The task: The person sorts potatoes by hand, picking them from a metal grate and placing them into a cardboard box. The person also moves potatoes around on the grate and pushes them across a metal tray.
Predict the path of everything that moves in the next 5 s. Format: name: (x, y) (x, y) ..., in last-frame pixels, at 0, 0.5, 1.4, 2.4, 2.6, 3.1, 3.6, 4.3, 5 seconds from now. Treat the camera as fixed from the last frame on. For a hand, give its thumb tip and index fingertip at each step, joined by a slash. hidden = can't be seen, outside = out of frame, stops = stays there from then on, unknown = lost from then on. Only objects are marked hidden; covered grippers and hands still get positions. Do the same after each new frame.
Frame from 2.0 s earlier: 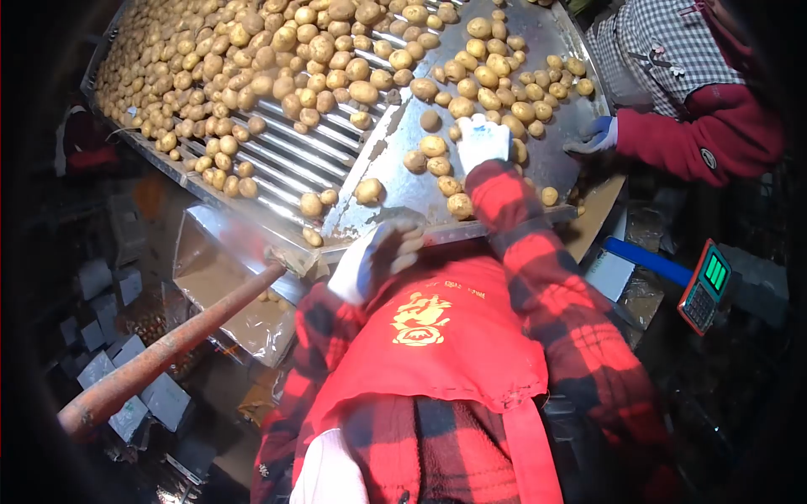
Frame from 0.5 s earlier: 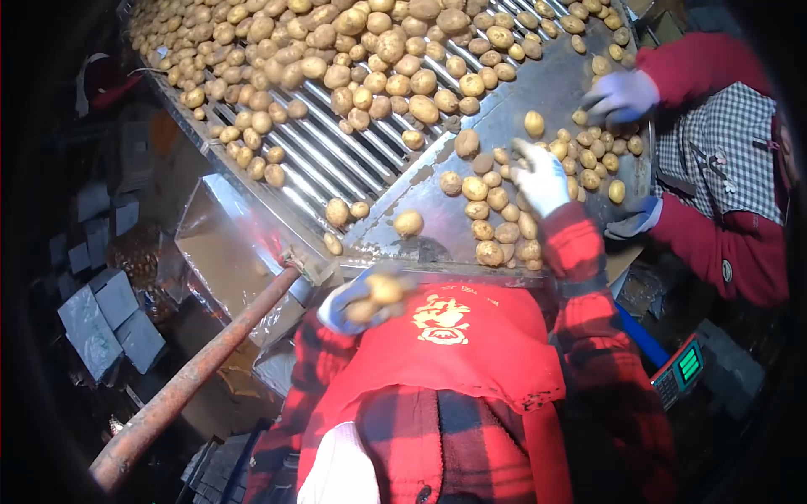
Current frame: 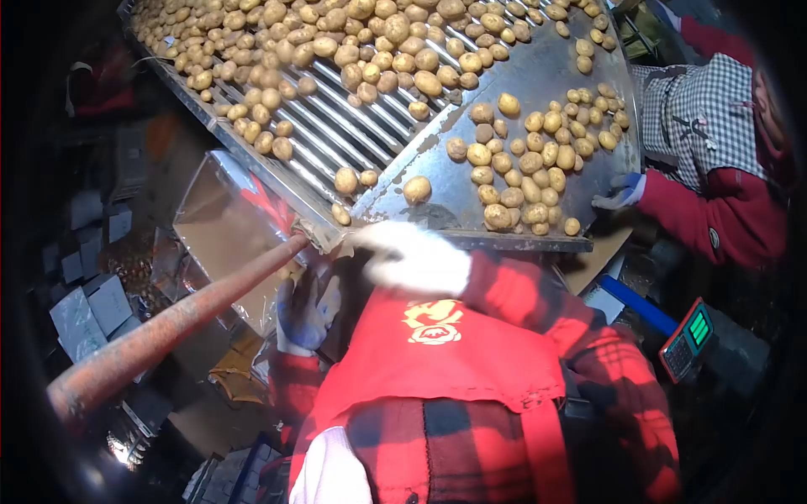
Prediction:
handful of small potatoes: hidden hidden hidden (396, 184) (398, 195) (434, 197) (424, 196) (378, 280) (351, 382)
left hand: (286, 283)/(310, 268) (319, 249)/(338, 229) (415, 184)/(442, 181) (393, 159)/(402, 148) (390, 170)/(408, 166) (421, 168)/(449, 176) (400, 175)/(431, 174) (353, 258)/(386, 252) (329, 383)/(342, 372)
right hand: (371, 271)/(352, 241) (393, 228)/(381, 203) (525, 122)/(530, 96) (460, 144)/(452, 121) (449, 161)/(443, 138) (514, 129)/(514, 118) (499, 163)/(487, 154) (480, 171)/(468, 156) (291, 393)/(286, 388)

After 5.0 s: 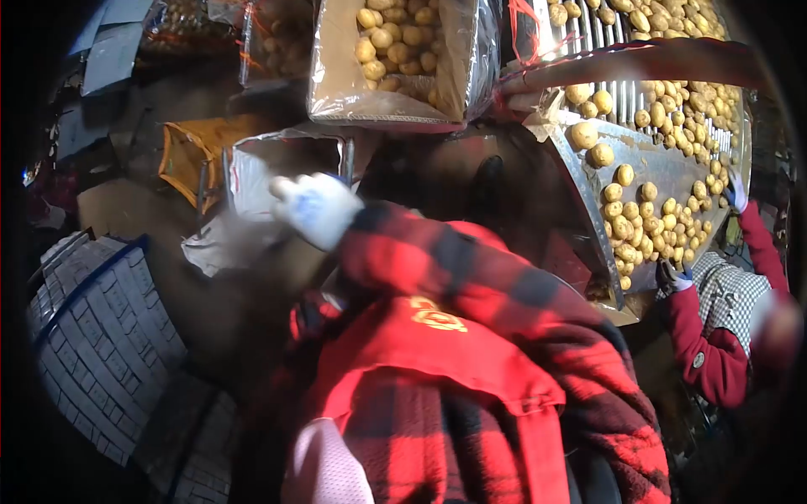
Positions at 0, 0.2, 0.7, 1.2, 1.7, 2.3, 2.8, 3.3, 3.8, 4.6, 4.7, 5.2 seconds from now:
handful of small potatoes: (378, 263) (334, 281) outside hidden hidden hidden hidden hidden hidden hidden hidden hidden
left hand: (336, 244)/(360, 243) (317, 247)/(336, 245) outside (363, 48)/(385, 49) (584, 153)/(585, 144) (584, 148)/(588, 134) (583, 153)/(583, 137) (698, 73)/(698, 53) (698, 53)/(692, 36) (654, 122)/(669, 102) (637, 128)/(654, 107) (623, 121)/(629, 96)
right hand: (290, 217)/(287, 205) (331, 224)/(313, 206) (489, 273)/(492, 252) (524, 275)/(529, 261) (628, 186)/(632, 168) (670, 183)/(683, 168) (653, 160)/(660, 143) (696, 94)/(708, 86) (695, 66)/(699, 62) (636, 132)/(657, 116) (622, 143)/(642, 123) (633, 192)/(648, 168)

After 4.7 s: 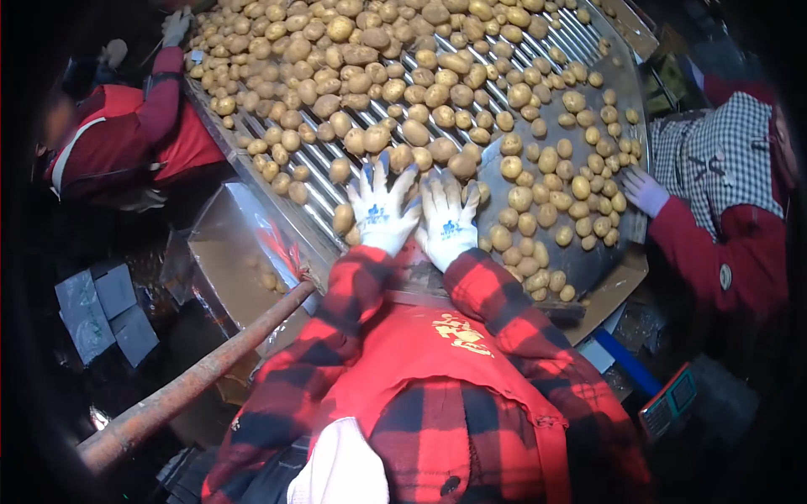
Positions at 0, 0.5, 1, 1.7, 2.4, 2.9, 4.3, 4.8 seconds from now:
handful of three potatoes: hidden hidden (411, 236) (369, 245) (323, 332) hidden hidden hidden
pair of yellow potatoes: hidden hidden hidden hidden hidden hidden (406, 290) (454, 304)
brown potato: hidden hidden hidden hidden hidden hidden (507, 298) (523, 315)
yellow potato: hidden hidden hidden hidden hidden hidden (500, 267) (510, 281)
left hand: (416, 204)/(412, 167) (391, 224)/(378, 197) (383, 232)/(415, 223) (353, 225)/(380, 205) (292, 317)/(305, 298) (313, 304)/(349, 291) (404, 285)/(422, 265) (458, 294)/(461, 291)
right hand: (420, 224)/(424, 184) (458, 258)/(454, 225) (427, 209)/(409, 179) (392, 150)/(367, 132) (352, 172)/(340, 154) (351, 236)/(340, 210) (498, 266)/(488, 258) (510, 304)/(503, 276)

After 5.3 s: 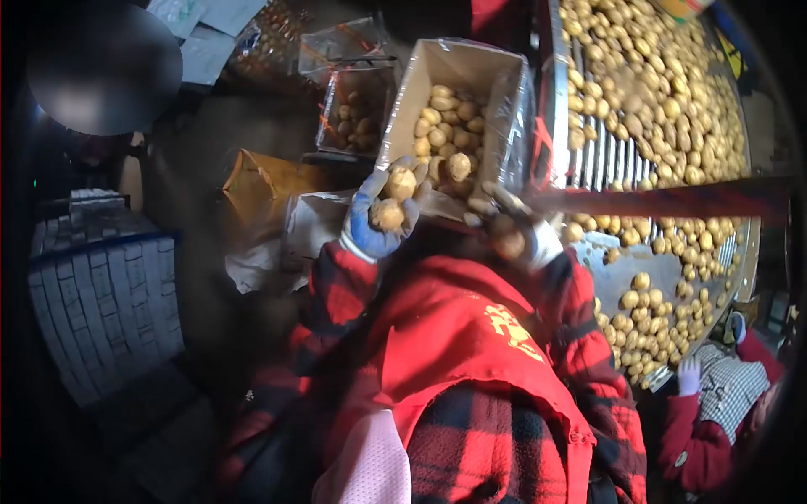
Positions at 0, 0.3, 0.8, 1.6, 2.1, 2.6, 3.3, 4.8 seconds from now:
pair of yellow potatoes: (393, 199) (340, 189) (296, 177) hidden hidden hidden hidden hidden
brown potato: (508, 239) (475, 239) hidden hidden hidden hidden hidden hidden
left hand: (381, 174)/(408, 162) (320, 170)/(342, 153) (277, 167)/(296, 153) (398, 54)/(399, 40) (505, 202)/(523, 197) (581, 293)/(591, 288) (591, 277)/(596, 271) (604, 248)/(604, 254)
right hand: (500, 217)/(486, 197) (474, 195)/(454, 192) (318, 114)/(303, 94) (518, 300)/(522, 284) (571, 295)/(583, 283) (610, 273)/(622, 258) (640, 311)/(656, 300) (621, 253)/(639, 235)

